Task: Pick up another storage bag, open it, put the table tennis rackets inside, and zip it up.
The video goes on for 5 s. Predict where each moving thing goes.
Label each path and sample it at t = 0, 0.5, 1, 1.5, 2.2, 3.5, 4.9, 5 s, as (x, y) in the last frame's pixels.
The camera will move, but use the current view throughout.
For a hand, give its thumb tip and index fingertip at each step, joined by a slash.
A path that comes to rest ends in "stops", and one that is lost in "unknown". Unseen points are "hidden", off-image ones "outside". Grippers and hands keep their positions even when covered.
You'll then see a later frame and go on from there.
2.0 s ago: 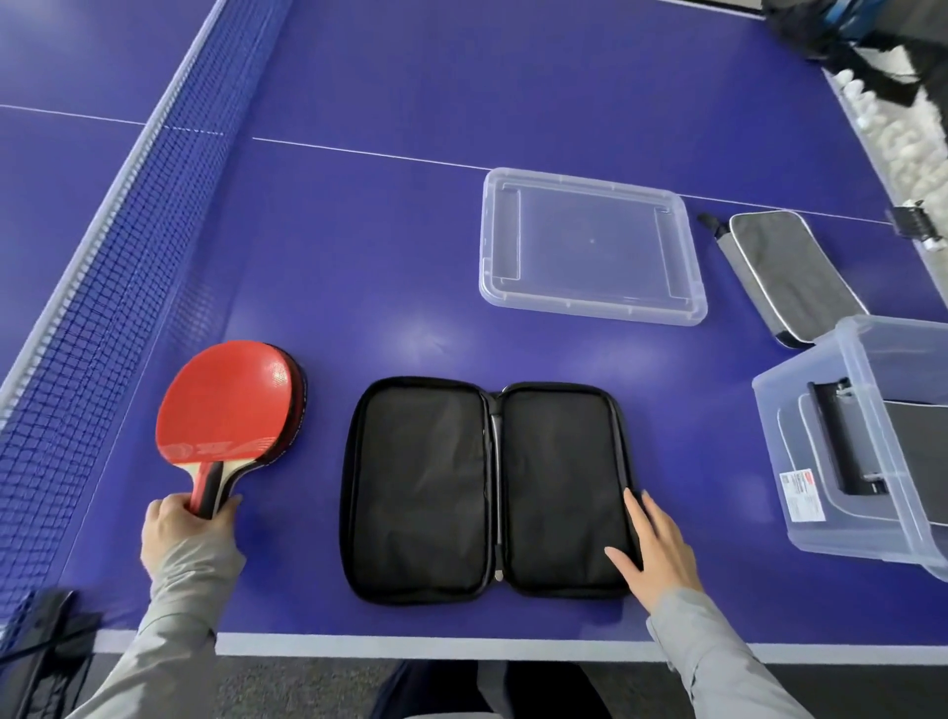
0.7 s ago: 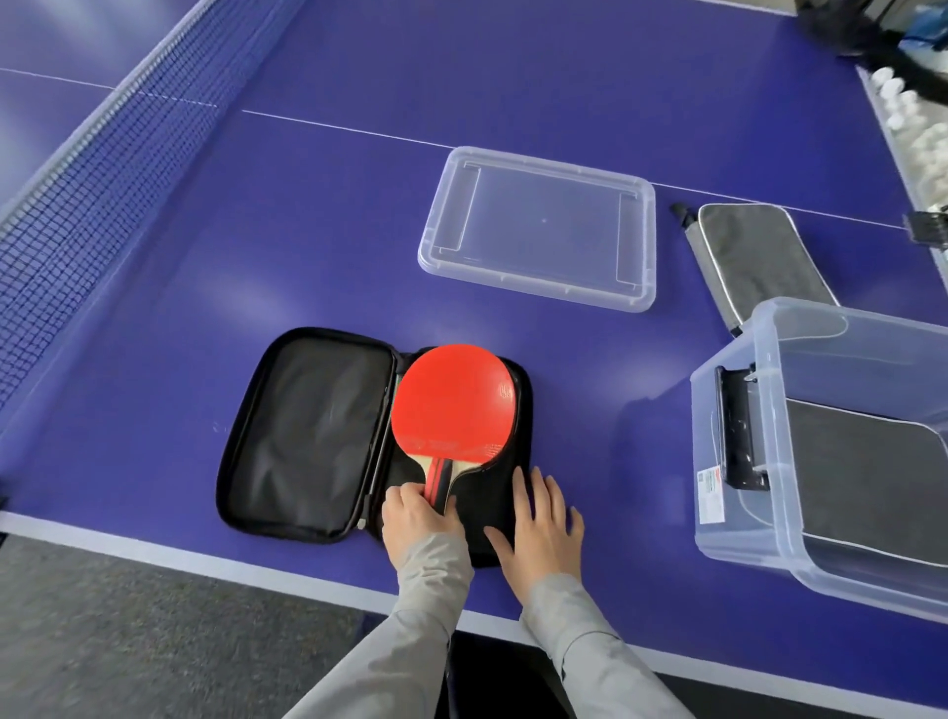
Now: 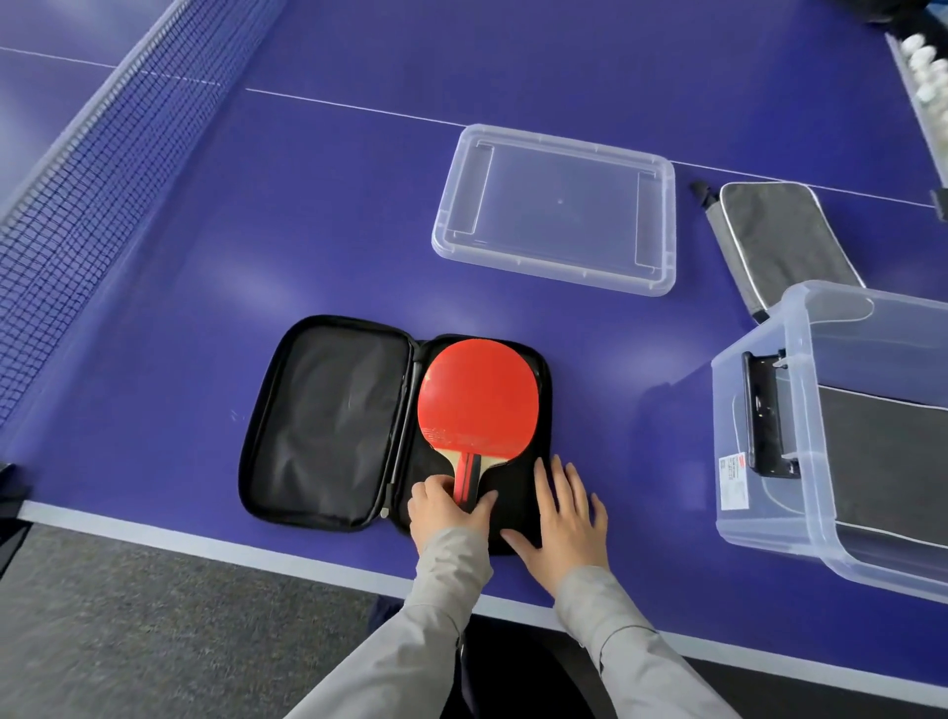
gray zippered racket bag with white piping: (400, 433) (400, 433) (394, 429) (463, 430) (484, 449) (483, 403) (420, 361) (418, 372)
left hand: (492, 490)/(452, 484) (270, 483)/(210, 481) (242, 509)/(236, 462) (439, 561)/(458, 458) (438, 419)/(406, 411) (447, 393)/(410, 379) (389, 362)/(348, 357) (389, 374)/(349, 368)
right hand: (504, 524)/(544, 458) (506, 524)/(544, 458) (505, 522)/(546, 456) (523, 443)/(520, 427) (532, 464)/(560, 442) (536, 475)/(555, 480) (513, 470)/(525, 475) (508, 481)/(520, 483)

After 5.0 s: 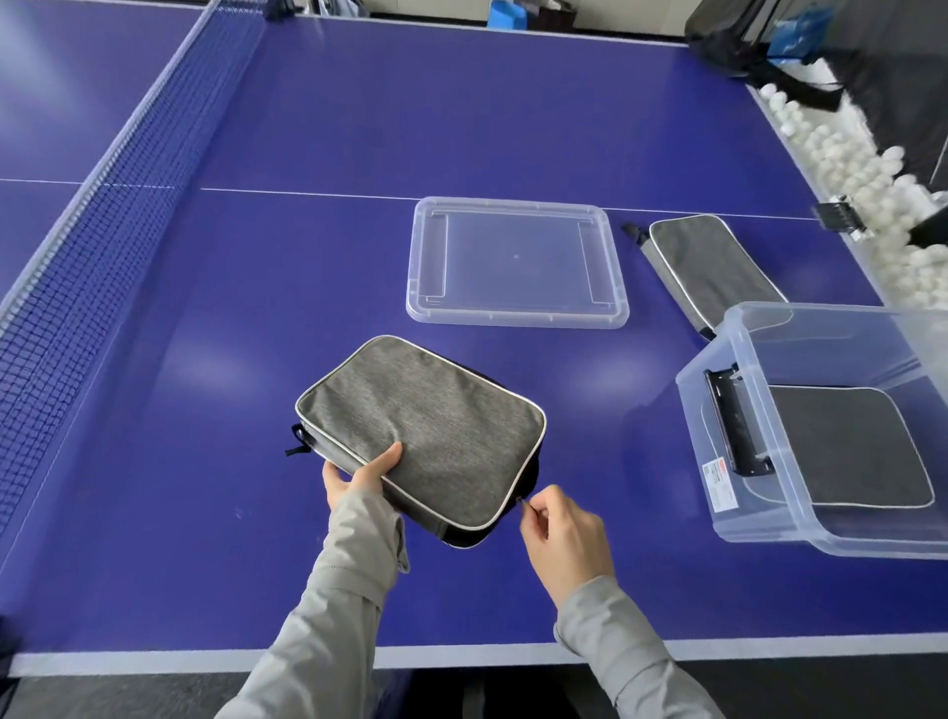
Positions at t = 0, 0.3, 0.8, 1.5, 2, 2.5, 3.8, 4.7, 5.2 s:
gray zippered racket bag with white piping: (421, 436) (419, 457) (412, 464) (413, 461) (414, 470) (410, 473) (411, 382) (411, 390) (397, 392)
left hand: (399, 445)/(355, 444) (396, 465)/(356, 463) (488, 517)/(437, 452) (499, 522)/(466, 464) (423, 485)/(374, 457) (358, 448)/(342, 470) (379, 419)/(346, 371) (388, 416)/(352, 383) (406, 398)/(401, 363)
right hand: (528, 526)/(541, 527) (506, 565)/(521, 560) (485, 578)/(499, 579) (538, 495)/(545, 504) (499, 441)/(499, 442) (499, 445)/(496, 443) (527, 354)/(530, 354) (504, 310)/(508, 315) (441, 331)/(441, 335)

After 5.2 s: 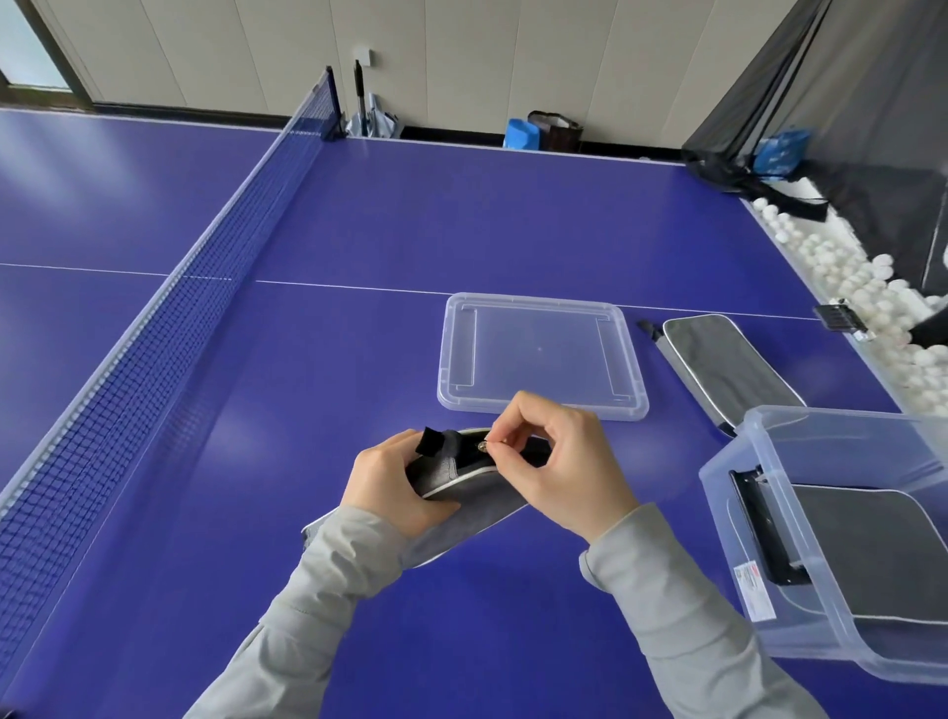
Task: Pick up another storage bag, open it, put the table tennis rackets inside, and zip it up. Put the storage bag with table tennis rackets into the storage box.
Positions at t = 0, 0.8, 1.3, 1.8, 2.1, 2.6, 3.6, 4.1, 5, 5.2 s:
gray zippered racket bag with white piping: (452, 497) (422, 487) (432, 481) (540, 515) (666, 556) outside (920, 516) (865, 543) (901, 543) (903, 549)
left hand: (456, 500)/(452, 466) (382, 455)/(363, 447) (379, 481)/(388, 485) (373, 472)/(400, 466) (530, 539)/(522, 494) (859, 650)/(805, 573) (886, 551)/(796, 487) (834, 569)/(746, 516) (861, 556)/(779, 506) (895, 558)/(837, 497)
right hand: (496, 442)/(498, 448) (541, 478)/(565, 443) (514, 508)/(544, 488) (652, 546)/(666, 513) (812, 590)/(806, 550) outside outside (940, 569)/(939, 525) outside outside

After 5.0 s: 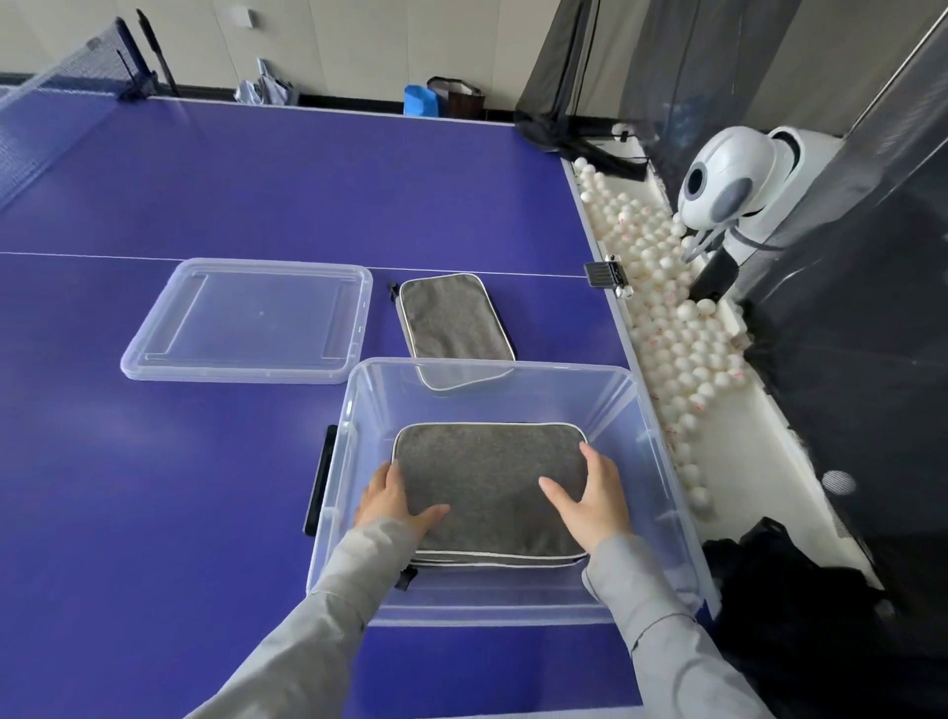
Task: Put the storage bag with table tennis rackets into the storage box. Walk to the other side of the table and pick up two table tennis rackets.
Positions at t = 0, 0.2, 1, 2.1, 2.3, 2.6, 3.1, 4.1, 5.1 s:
left hand: (445, 505)/(399, 460) (442, 505)/(414, 447) outside outside outside outside outside outside outside
right hand: (541, 481)/(579, 443) (506, 477)/(529, 430) outside outside outside outside outside outside outside

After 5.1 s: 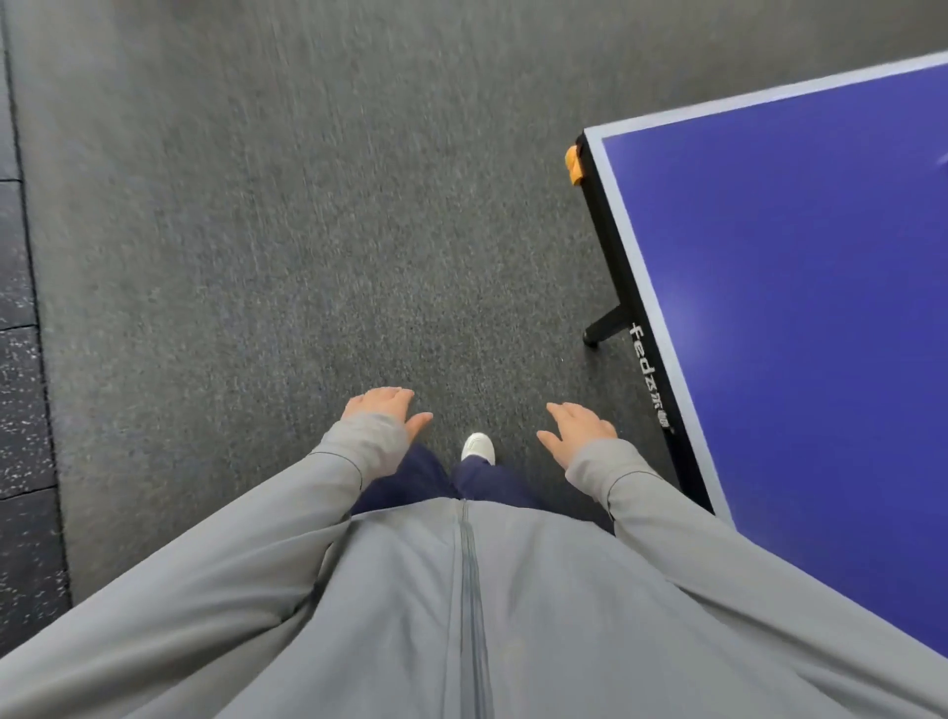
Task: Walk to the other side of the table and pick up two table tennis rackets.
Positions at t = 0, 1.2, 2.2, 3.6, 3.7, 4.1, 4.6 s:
left hand: (426, 412)/(406, 393) (476, 12)/(468, 6) outside outside outside outside outside
right hand: (540, 428)/(551, 402) (532, 41)/(549, 41) outside outside outside outside outside

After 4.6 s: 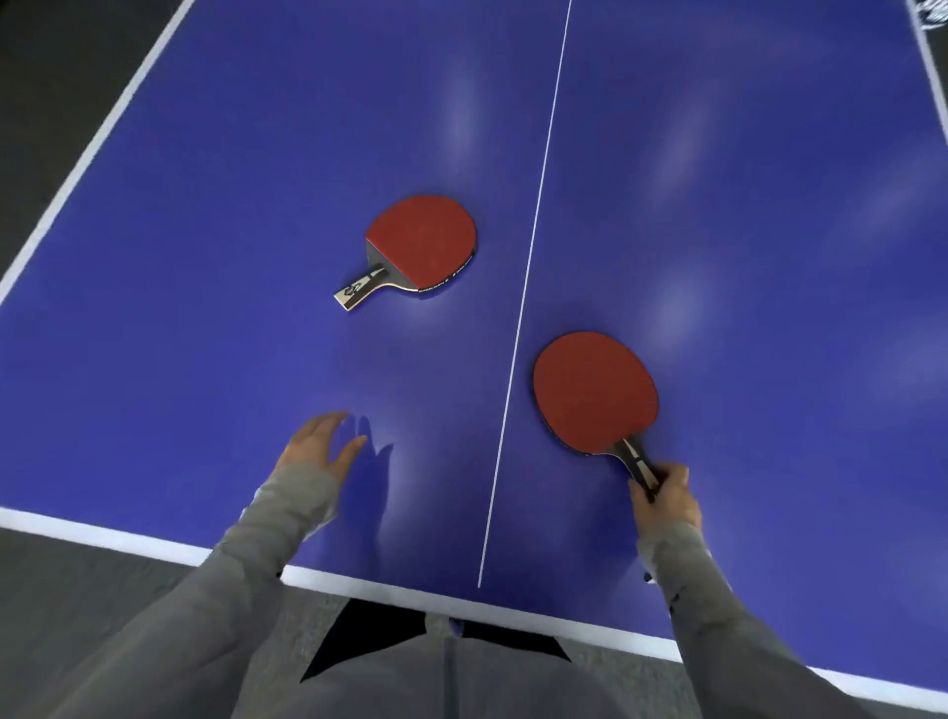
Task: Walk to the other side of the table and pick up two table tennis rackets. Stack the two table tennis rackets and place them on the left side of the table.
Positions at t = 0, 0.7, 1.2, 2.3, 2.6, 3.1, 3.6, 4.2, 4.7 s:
dark red racket with long handle: (601, 405) (597, 352) (553, 349) (449, 357) (444, 351) (444, 356) (436, 354) (435, 369) (622, 613)
dark red racket with short handle: (412, 249) (416, 247) (413, 296) (412, 366) (408, 367) (410, 369) (404, 362) (401, 369) (585, 620)
left hand: (359, 441)/(342, 413) (379, 299)/(365, 293) (403, 373)/(395, 370) (413, 437)/(418, 430) (415, 444)/(422, 428) (413, 443)/(420, 430) (429, 425)/(422, 430) (400, 446)/(391, 439) (546, 718)/(546, 712)
right hand: (635, 483)/(651, 477) (584, 442)/(606, 446) (535, 442)/(556, 444) (422, 442)/(445, 437) (414, 436)/(439, 428) (408, 440)/(437, 432) (435, 457)/(462, 441) (466, 556)/(501, 517) outside

